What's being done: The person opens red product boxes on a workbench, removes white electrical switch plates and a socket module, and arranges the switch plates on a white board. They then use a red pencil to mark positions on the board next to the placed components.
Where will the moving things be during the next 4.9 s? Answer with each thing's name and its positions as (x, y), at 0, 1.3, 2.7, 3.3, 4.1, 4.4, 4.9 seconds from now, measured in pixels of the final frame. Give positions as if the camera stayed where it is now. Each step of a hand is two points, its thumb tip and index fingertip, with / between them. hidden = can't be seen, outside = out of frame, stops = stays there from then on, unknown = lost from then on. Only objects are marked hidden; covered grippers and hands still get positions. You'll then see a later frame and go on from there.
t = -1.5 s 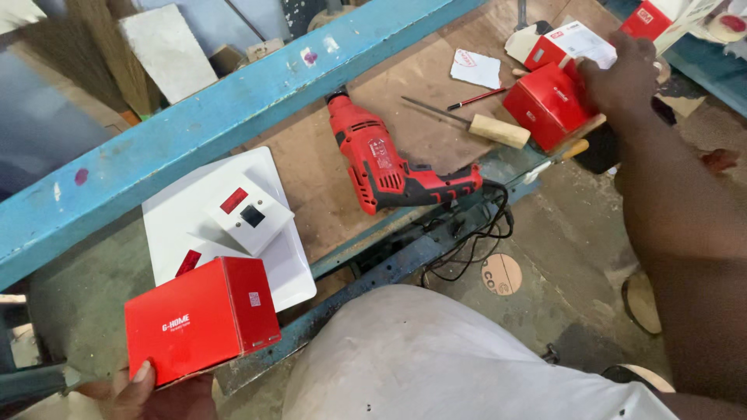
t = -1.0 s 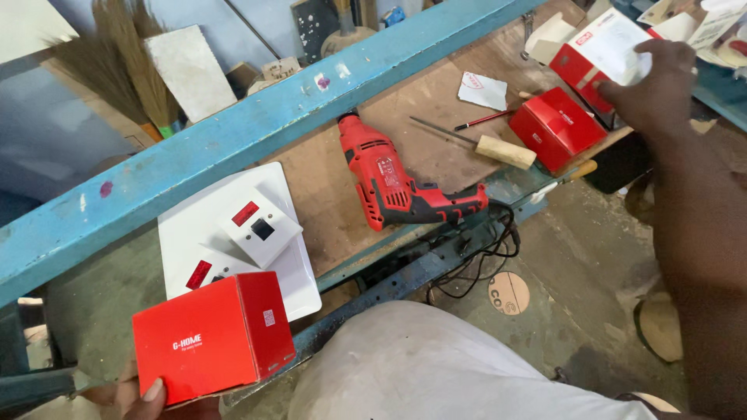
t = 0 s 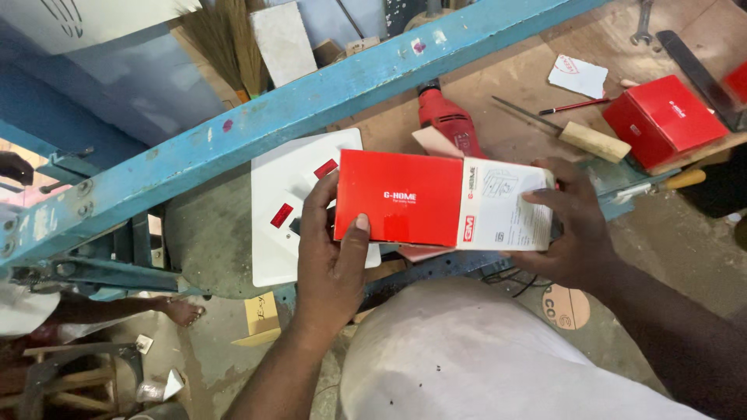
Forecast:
white and red GM carton: (502, 207) (518, 112) stops
white and red GM carton: (738, 82) (738, 82) (745, 77) (507, 281) (444, 322) (425, 304) (407, 300)
left hand: (363, 219)/(340, 174) (335, 291)/(321, 263) (398, 267)/(388, 237) (467, 248)/(448, 196) (421, 282)/(392, 230) (400, 288)/(361, 237) (404, 298)/(354, 235)
right hand: (507, 251)/(530, 195) (569, 117)/(625, 68) (662, 163)/(671, 107) (512, 322)/(467, 264) (511, 329)/(488, 327) (542, 342)/(527, 299) (648, 151)/(686, 102)

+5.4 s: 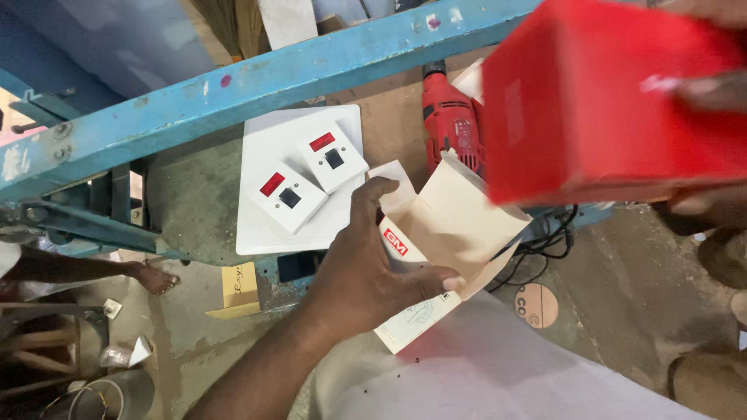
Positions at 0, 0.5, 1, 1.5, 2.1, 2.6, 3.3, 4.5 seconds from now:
red G-HOME inner box: (607, 105) (508, 198) (493, 232) (406, 232) (405, 238) hidden hidden hidden
white and red GM carton: (470, 79) (470, 79) (470, 79) (470, 79) (470, 79) (470, 79) (470, 79) (552, 105)
white and red GM carton: (432, 268) (423, 301) (415, 299) (393, 282) (397, 286) (390, 281) (392, 271) (313, 248)
left hand: (455, 287)/(387, 187) (453, 314)/(392, 198) (449, 318)/(390, 196) (401, 289)/(378, 199) (400, 276)/(384, 219) (394, 277)/(344, 186) (393, 274)/(350, 188) (292, 216)/(273, 202)
right hand: (652, 224)/(630, 142) (580, 214)/(509, 207) (548, 252)/(474, 258) (471, 262)/(431, 207) (428, 239)/(406, 193) (424, 245)/(392, 213) (434, 239)/(407, 209) (538, 125)/(589, 37)

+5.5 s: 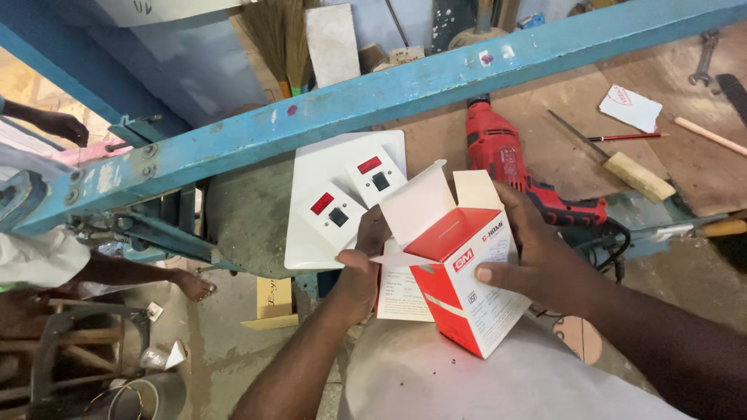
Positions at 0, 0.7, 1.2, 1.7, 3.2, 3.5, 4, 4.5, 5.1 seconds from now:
white and red GM carton: (465, 278) (482, 301) (484, 308) (480, 316) (611, 345) (674, 394) outside outside outside
white and red GM carton: (399, 289) (411, 296) (414, 279) (413, 275) (549, 267) (587, 316) outside outside outside
left hand: (346, 255)/(396, 205) (438, 245)/(441, 225) (436, 266)/(434, 231) (426, 268)/(421, 232) (617, 285)/(617, 262) (668, 355)/(698, 304) (494, 316)/(507, 307) (456, 297)/(461, 291) (460, 320)/(464, 317)
right hand: (478, 275)/(488, 188) (511, 208)/(481, 190) (518, 246)/(510, 239) (508, 281)/(513, 266) (670, 367)/(632, 296) (694, 417)/(633, 362) outside outside outside

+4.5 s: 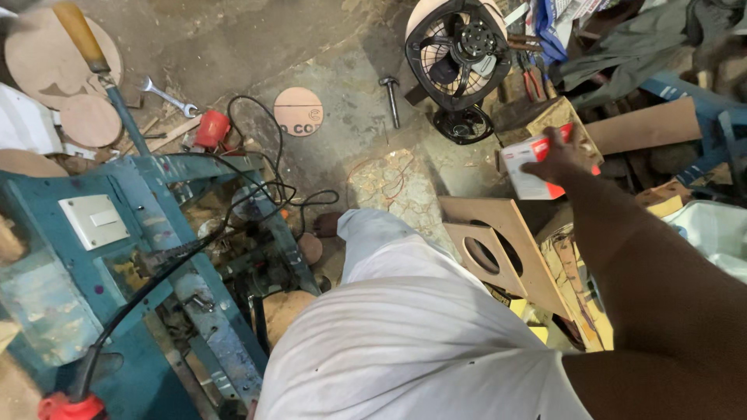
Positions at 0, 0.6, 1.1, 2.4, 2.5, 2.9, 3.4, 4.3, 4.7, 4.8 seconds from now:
white and red GM carton: (539, 167) (490, 189) hidden hidden hidden hidden hidden hidden hidden hidden
white and red GM carton: (574, 157) (454, 190) hidden hidden hidden hidden hidden hidden hidden hidden
red electric drill: (70, 408) (70, 408) (70, 408) outside outside outside stops
left hand: (286, 399)/(278, 371) (311, 398)/(307, 371) outside outside outside outside outside outside outside outside
right hand: (516, 173)/(546, 124) (485, 123)/(492, 101) (325, 354)/(286, 348) (108, 409)/outside (100, 405)/outside outside outside outside outside outside

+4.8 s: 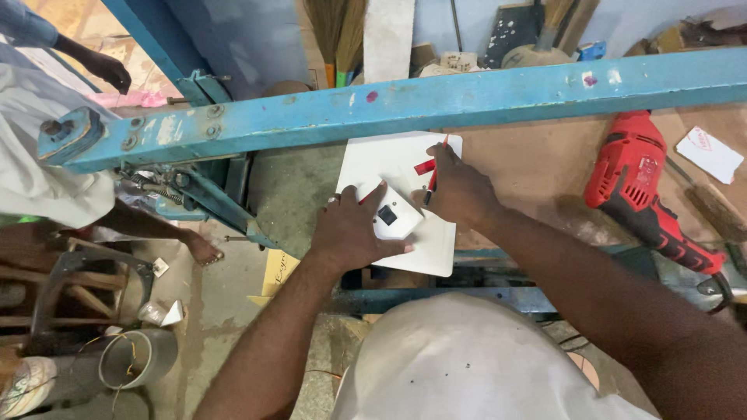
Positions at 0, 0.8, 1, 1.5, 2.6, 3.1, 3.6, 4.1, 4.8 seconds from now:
red pencil: (434, 173) (488, 224) (450, 250) (484, 254) (474, 219) (471, 209) (468, 203) (474, 208) (471, 197)
white switch plate with red indicator: (390, 212) (405, 214) (405, 214) (405, 214) (429, 210) (426, 207) (425, 203) (429, 211) (428, 196)
white switch plate with red indicator: (424, 175) (553, 169) stops
white plastic board: (398, 201) (392, 200) (396, 200) (412, 203) (422, 207) (422, 207) (422, 207) (429, 208) (426, 191)
left hand: (410, 253)/(378, 183) (358, 251)/(332, 203) (360, 272)/(336, 222) (402, 275)/(383, 227) (426, 224)/(421, 208) (426, 237)/(411, 204) (424, 233)/(409, 201) (422, 268)/(388, 216) (415, 263)/(389, 221)
right hand: (418, 197)/(437, 149) (468, 231)/(482, 189) (444, 277)/(439, 228) (484, 267)/(469, 237) (454, 245)/(460, 198) (451, 234)/(458, 192) (449, 229)/(454, 186) (454, 234)/(457, 194) (451, 223)/(456, 183)

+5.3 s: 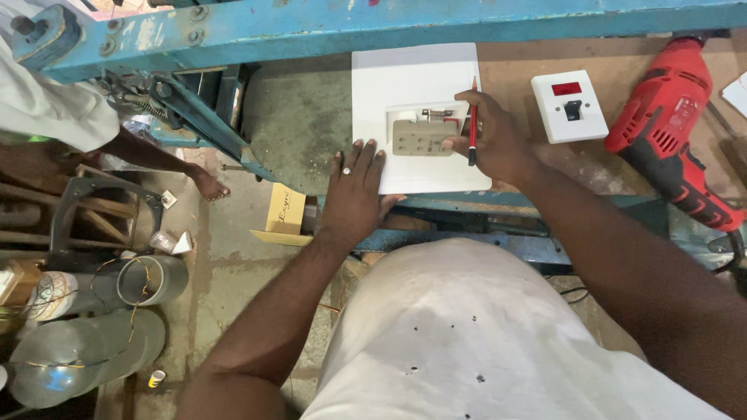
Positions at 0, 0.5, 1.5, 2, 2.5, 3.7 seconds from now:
red pencil: (474, 123) (474, 106) (565, 118) (630, 108) (571, 93) (459, 101)
white switch plate with red indicator: (426, 128) (424, 115) (329, 134) (303, 141) stops
white switch plate with red indicator: (570, 106) (570, 106) (556, 97) (545, 103) (492, 107) (417, 113)
left hand: (402, 198)/(379, 153) (403, 198)/(378, 152) (331, 140)/(310, 125) (283, 128)/(269, 133) (283, 132)/(261, 133) (426, 184)/(417, 129)
right hand: (443, 146)/(457, 101) (445, 107)/(451, 86) (531, 128)/(564, 86) (572, 103)/(557, 88) (535, 79)/(509, 86) (435, 112)/(429, 102)

